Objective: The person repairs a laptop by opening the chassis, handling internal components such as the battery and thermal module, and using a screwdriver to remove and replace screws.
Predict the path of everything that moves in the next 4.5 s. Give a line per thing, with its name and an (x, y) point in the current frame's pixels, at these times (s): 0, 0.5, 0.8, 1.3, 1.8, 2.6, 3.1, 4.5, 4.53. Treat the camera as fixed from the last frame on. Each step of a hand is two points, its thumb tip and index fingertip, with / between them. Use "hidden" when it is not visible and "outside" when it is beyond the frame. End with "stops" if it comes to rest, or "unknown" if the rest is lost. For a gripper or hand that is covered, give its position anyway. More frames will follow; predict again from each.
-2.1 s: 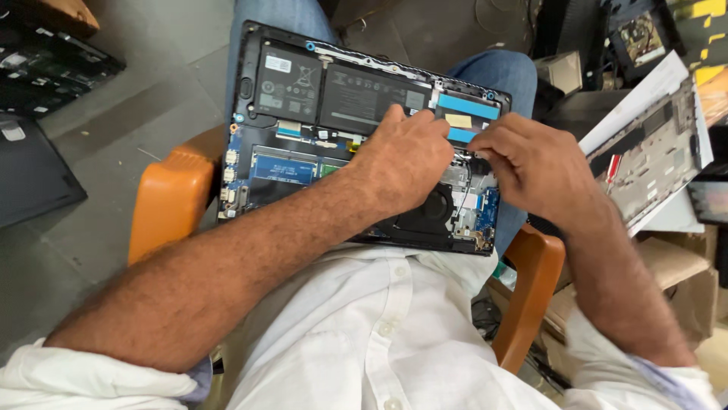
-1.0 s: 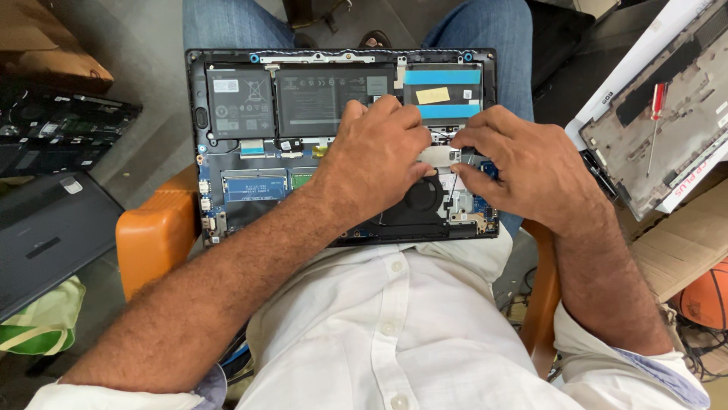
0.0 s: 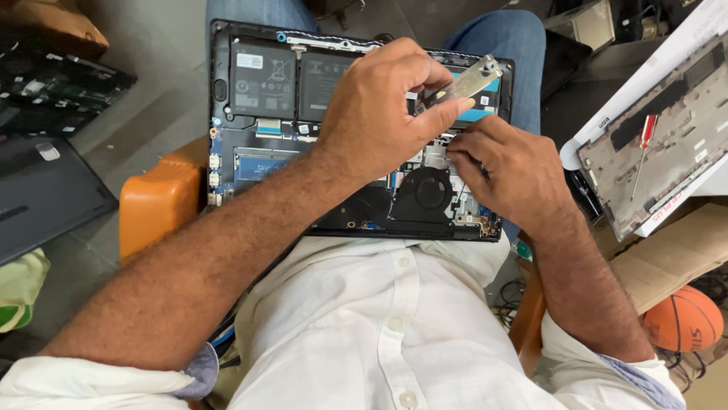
silver metal SSD cover plate: (462, 87) (465, 85) (483, 64) (459, 109) (471, 137) (474, 137) (452, 145) (460, 140) (460, 141)
black-handled screwdriver: (482, 167) (505, 155) (558, 170) (546, 162) (533, 155) (548, 140) (519, 141) stops
left hand: (463, 106)/(444, 83) (463, 104)/(445, 84) (473, 94)/(464, 92) (450, 97)/(470, 121) (469, 128)/(461, 149) (421, 172)/(410, 167) (407, 219)/(411, 148) (431, 155)/(419, 142) (430, 155)/(419, 142)
right hand: (450, 159)/(456, 150) (487, 157)/(486, 153) (536, 160)/(538, 164) (468, 150)/(471, 139) (497, 134)/(508, 112) (507, 133)/(504, 123) (479, 141)/(475, 131) (484, 134)/(481, 129) (482, 135)/(479, 130)

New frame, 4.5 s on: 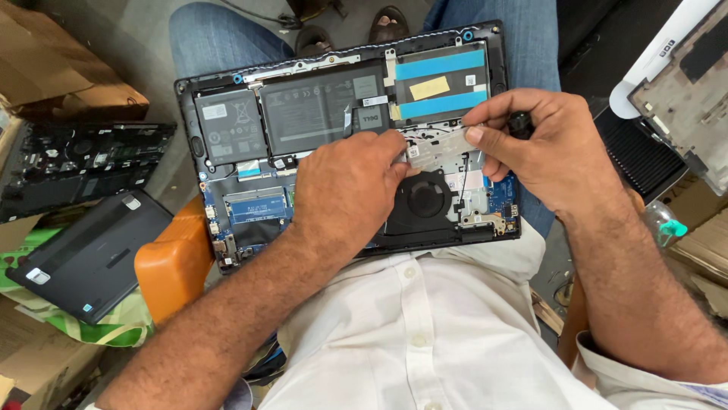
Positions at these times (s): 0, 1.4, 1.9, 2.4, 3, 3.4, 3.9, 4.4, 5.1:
silver metal SSD cover plate: (439, 147) (429, 159) (423, 158) stops
black-handled screwdriver: (520, 124) (511, 137) (498, 147) (488, 158) (489, 154) (483, 156) (480, 161) (476, 161) (473, 162)
left hand: (409, 170)/(396, 157) (395, 177)/(366, 148) (390, 180)/(365, 143) (371, 158)/(359, 138) (381, 169)/(365, 149) (383, 168)/(364, 147) (384, 172)/(362, 144) (399, 166)/(373, 139) (395, 166)/(378, 138)
right hand: (470, 131)/(468, 124) (463, 147)/(465, 139) (453, 149)/(458, 141) (448, 153)/(460, 143) (451, 150)/(460, 141) (445, 148)/(455, 138) (444, 147)/(452, 138) stops

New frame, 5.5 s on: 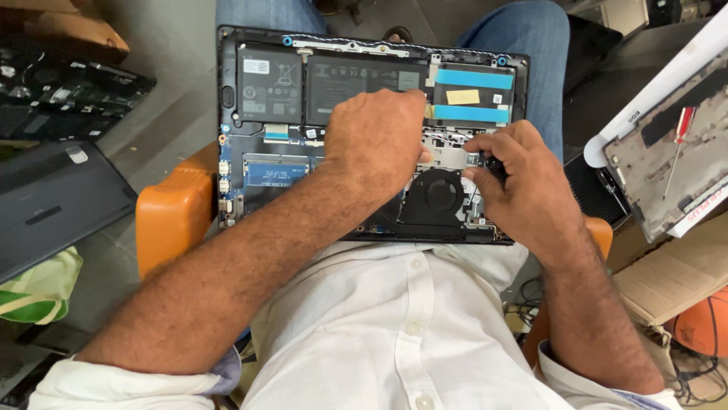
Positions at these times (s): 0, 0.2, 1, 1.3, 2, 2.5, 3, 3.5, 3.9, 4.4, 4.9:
silver metal SSD cover plate: (447, 158) (452, 158) (465, 157) (468, 153) hidden hidden hidden hidden (462, 157) stops
black-handled screwdriver: (496, 167) (501, 171) (508, 170) (498, 188) (497, 183) (496, 179) (491, 199) (485, 218) (490, 207) (511, 188) (508, 181)
left hand: (424, 157)/(408, 126) (438, 156)/(429, 134) (448, 159)/(446, 160) (448, 161)/(447, 159) (411, 56)/(488, 116) (405, 55)/(483, 119) (411, 53)/(484, 116) (410, 60)/(477, 112) (466, 146)/(469, 139) (427, 185)/(437, 171) (424, 190)/(425, 168)
right hand: (468, 175)/(470, 146) (469, 174)/(472, 149) (472, 168)/(476, 147) (479, 176)/(468, 159) (479, 183)/(474, 174) (469, 157)/(472, 145) (461, 158)/(464, 147) (467, 202)/(463, 178) (469, 197)/(472, 189) (481, 183)/(480, 172) (483, 166)/(487, 160)

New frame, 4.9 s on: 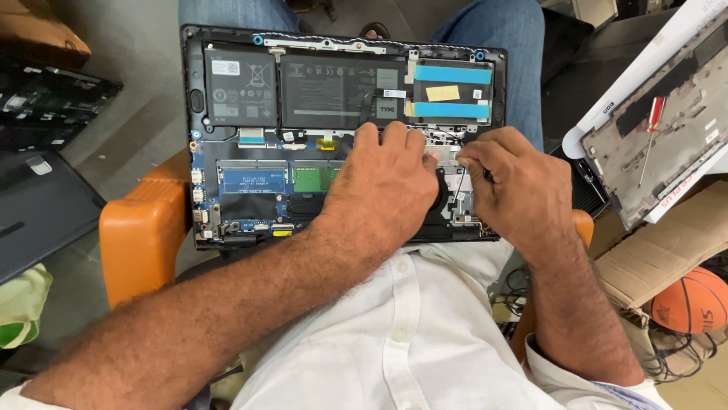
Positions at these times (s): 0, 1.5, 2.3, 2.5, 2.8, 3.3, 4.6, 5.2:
black-handled screwdriver: (489, 175) (493, 177) (508, 142) (506, 140) (499, 134) (499, 135) (517, 142) (508, 141)
tiny dark screw: hidden hidden hidden hidden hidden (454, 150) (471, 147) (467, 147)
left hand: (407, 188)/(406, 166) (395, 200)/(395, 179) (399, 195)/(399, 172) (398, 194)/(399, 170) (405, 183)/(413, 155) (406, 182)/(418, 149) (404, 188)/(412, 158) (408, 186)/(413, 157)
right hand: (464, 161)/(467, 156) (467, 152)/(471, 151) (464, 150)/(472, 144) (463, 149)/(470, 145) (461, 146)/(466, 141) (460, 145)/(465, 142) (501, 160)/(541, 126) (495, 155)/(528, 119)

